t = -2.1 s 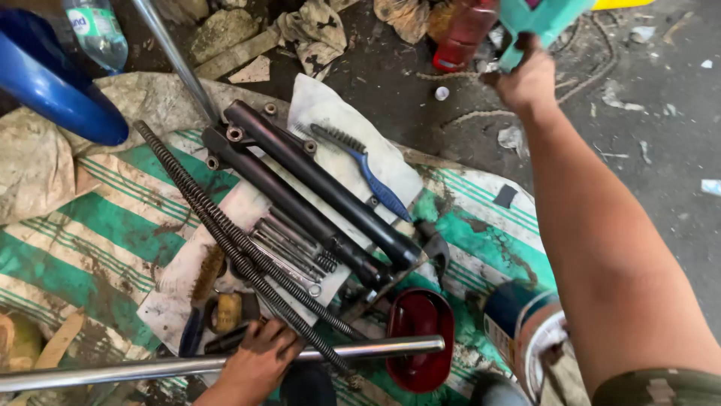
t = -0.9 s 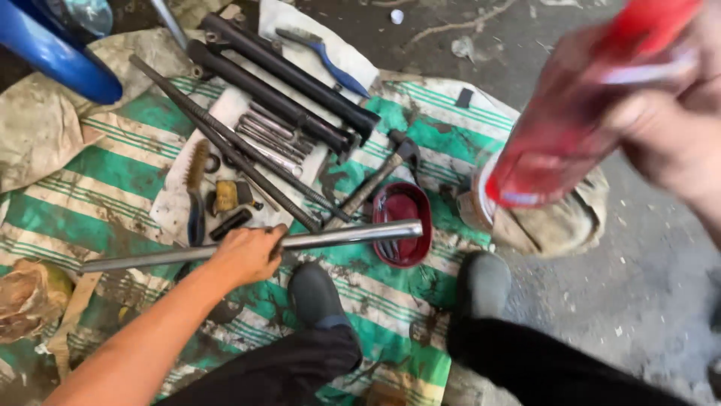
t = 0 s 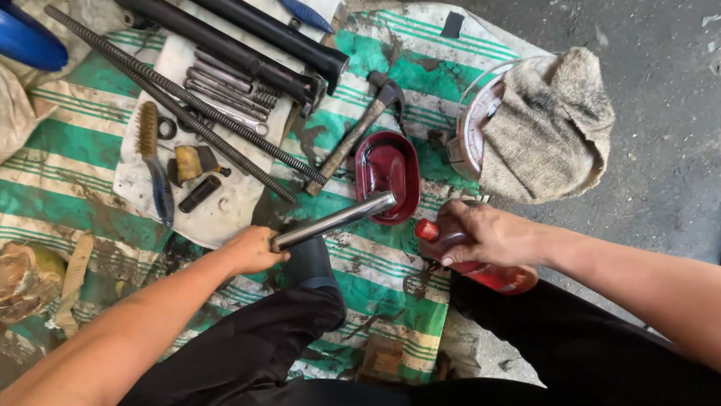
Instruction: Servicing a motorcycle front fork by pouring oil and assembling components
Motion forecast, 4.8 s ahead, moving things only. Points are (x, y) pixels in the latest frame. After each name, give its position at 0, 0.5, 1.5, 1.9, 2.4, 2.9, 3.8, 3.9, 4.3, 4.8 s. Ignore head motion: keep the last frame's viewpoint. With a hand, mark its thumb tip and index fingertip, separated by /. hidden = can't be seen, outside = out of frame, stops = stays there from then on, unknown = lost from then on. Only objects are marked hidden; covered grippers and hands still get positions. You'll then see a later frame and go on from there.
chrome fork tube: (257, 250) (261, 252) (268, 246) (266, 245) (268, 242) (268, 242) (267, 242) (267, 242) (271, 238) (269, 234)
left hand: (288, 259)/(269, 260) (283, 264)/(268, 266) (281, 255)/(271, 260) (279, 254)/(270, 261) (280, 251)/(269, 260) (281, 254)/(271, 261) (280, 254)/(270, 260) (282, 254)/(270, 260) (302, 242)/(279, 244) (295, 234)/(277, 228)
right hand: (442, 262)/(440, 222) (423, 251)/(427, 218) (416, 232)/(435, 214) (418, 233)/(435, 215) (420, 228)/(438, 212) (419, 229)/(437, 212) (422, 228)/(441, 213) (422, 229)/(441, 212) (431, 229)/(445, 210) (440, 239)/(453, 210)

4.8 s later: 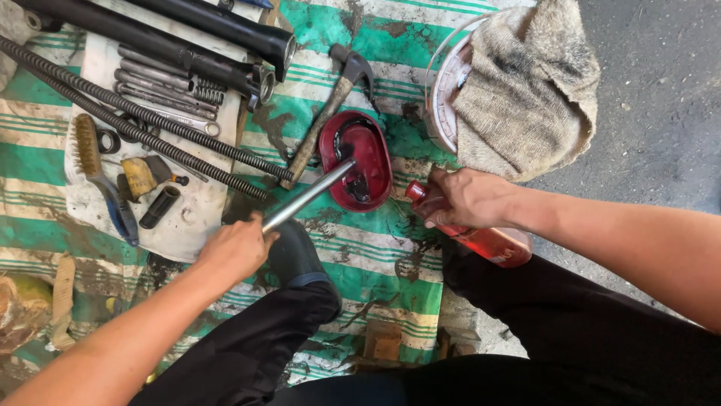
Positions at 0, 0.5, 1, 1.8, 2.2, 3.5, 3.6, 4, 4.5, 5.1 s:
chrome fork tube: (248, 238) (208, 244) (208, 231) (207, 258) (234, 251) (234, 250) (234, 250) (234, 249) (226, 248) (206, 262)
left hand: (275, 235)/(256, 229) (259, 214)/(251, 210) (267, 196)/(262, 190) (265, 250)/(253, 234) (264, 251)/(252, 234) (266, 251)/(254, 237) (265, 250)/(254, 236) (265, 249)/(254, 234) (263, 244)/(252, 230) (258, 236)/(241, 226)
right hand: (426, 223)/(439, 189) (427, 224)/(437, 187) (429, 222)/(437, 185) (421, 220)/(429, 186) (417, 218)/(418, 177) (417, 202)/(430, 185) (416, 205)/(427, 183) (418, 213)/(425, 180) (417, 210)/(428, 168) (423, 215)/(435, 168)

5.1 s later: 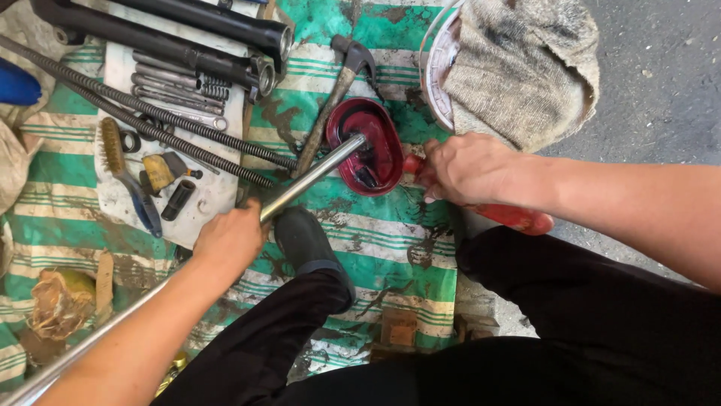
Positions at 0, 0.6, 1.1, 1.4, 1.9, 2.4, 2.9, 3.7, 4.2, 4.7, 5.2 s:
chrome fork tube: (220, 250) (188, 244) (196, 237) (200, 223) (207, 227) (211, 223) (227, 241) (206, 157) hidden (5, 160) (168, 157)
red oil bottle: (482, 203) (487, 197) (474, 189) (433, 153) outside outside outside outside stops
left hand: (267, 224)/(252, 216) (242, 204)/(243, 203) (256, 193)/(258, 195) (256, 189)/(261, 190) (269, 190)/(274, 189) (305, 172)/(309, 176) (334, 165)/(326, 177) (345, 132)/(340, 127) (391, 199)/(390, 189) (238, 237)/(204, 173) (318, 263)/(302, 159)
right hand: (425, 197)/(437, 150) (427, 195)/(439, 149) (425, 191)/(434, 149) (407, 176)/(408, 110) (404, 48)/outside outside outside (52, 343)/outside outside (5, 215)/outside unknown

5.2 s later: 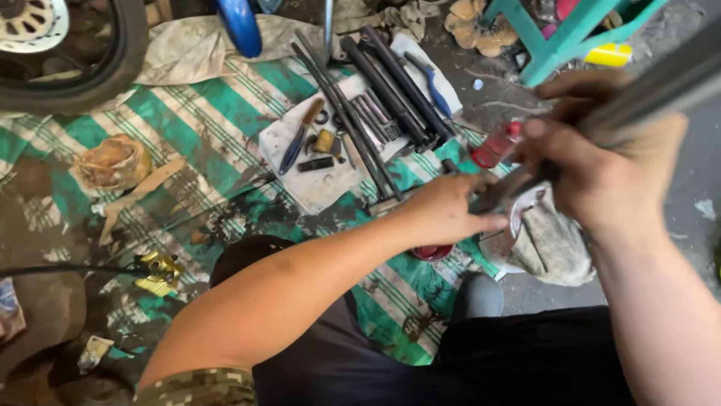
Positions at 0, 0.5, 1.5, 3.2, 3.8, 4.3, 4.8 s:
chrome fork tube: (569, 147) (465, 176) (238, 173) (335, 100) (291, 160) (351, 107) (358, 79)
red oil bottle: (497, 144) (497, 144) (497, 144) (497, 144) (495, 155) (565, 120) (546, 108)
left hand: (507, 223)/(499, 188) (363, 233)/(380, 217) (219, 144)/(224, 133) (260, 126)/(260, 113) (291, 150)/(306, 175) (421, 189)/(414, 167) (419, 170)/(407, 151)
right hand: (522, 125)/(540, 93) (635, 69)/(602, 70) (223, 288)/(199, 223) (577, 67)/(575, 58) (491, 154)/(512, 145) (561, 129)/(580, 107) (552, 108)/(563, 73)

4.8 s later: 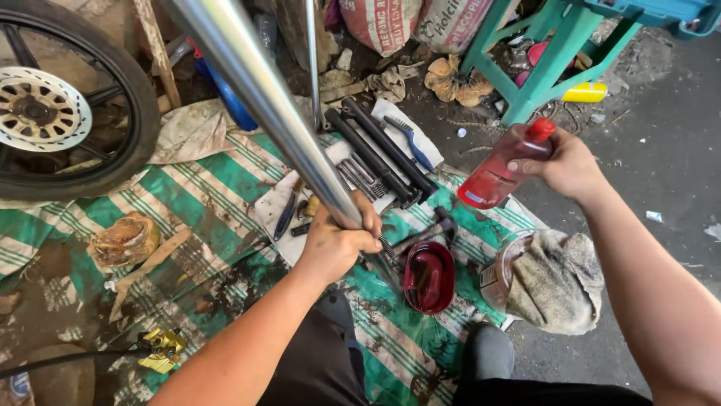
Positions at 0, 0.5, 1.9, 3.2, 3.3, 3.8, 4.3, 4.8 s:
chrome fork tube: (315, 169) (408, 162) (211, 220) (123, 246) (122, 242) (87, 272) (93, 268) (130, 252)
red oil bottle: (505, 166) (583, 133) (478, 216) (409, 282) (398, 283) (373, 287) (353, 328) (309, 299)
dark red oval tray: (428, 277) (428, 277) (428, 277) (364, 303) (354, 305) (320, 317) (307, 305) (262, 280)
left hand: (381, 243)/(367, 228) (437, 240)/(428, 228) (266, 235)/(252, 229) (155, 218)/(139, 236) (153, 215)/(147, 236) (120, 241)/(121, 259) (128, 245)/(138, 253) (169, 235)/(173, 243)
right hand: (512, 165)/(519, 131) (571, 151)/(607, 101) (478, 220)/(495, 203) (406, 289)/(420, 269) (397, 290)/(411, 270) (370, 297)/(380, 273) (358, 343)/(351, 317) (314, 313)/(306, 286)

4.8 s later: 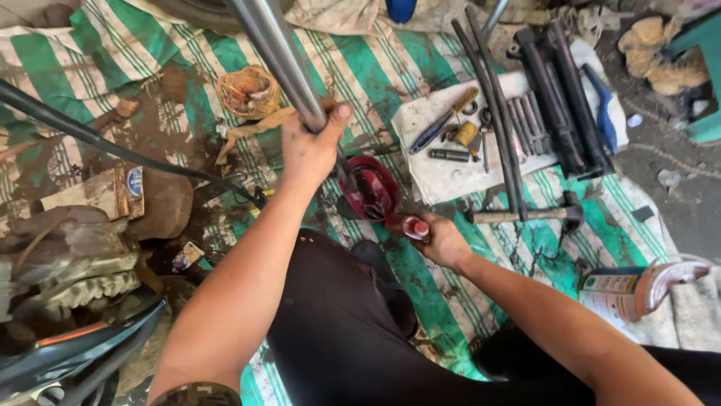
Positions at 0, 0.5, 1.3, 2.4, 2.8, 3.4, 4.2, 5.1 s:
chrome fork tube: (306, 107) (371, 89) (396, 100) (423, 115) (433, 104) (439, 90) (433, 92) (443, 90)
red oil bottle: (408, 227) (506, 174) outside (697, 18) outside outside outside outside
left hand: (351, 105)/(347, 115) (398, 130)/(389, 126) (415, 153)/(415, 142) (398, 167)/(401, 163) (400, 163)/(404, 159) (402, 160)/(410, 151) (401, 161)/(404, 154) (405, 159)/(411, 152)
right hand: (412, 242)/(412, 214) (505, 191)/(511, 124) outside (681, 83)/outside outside outside outside outside

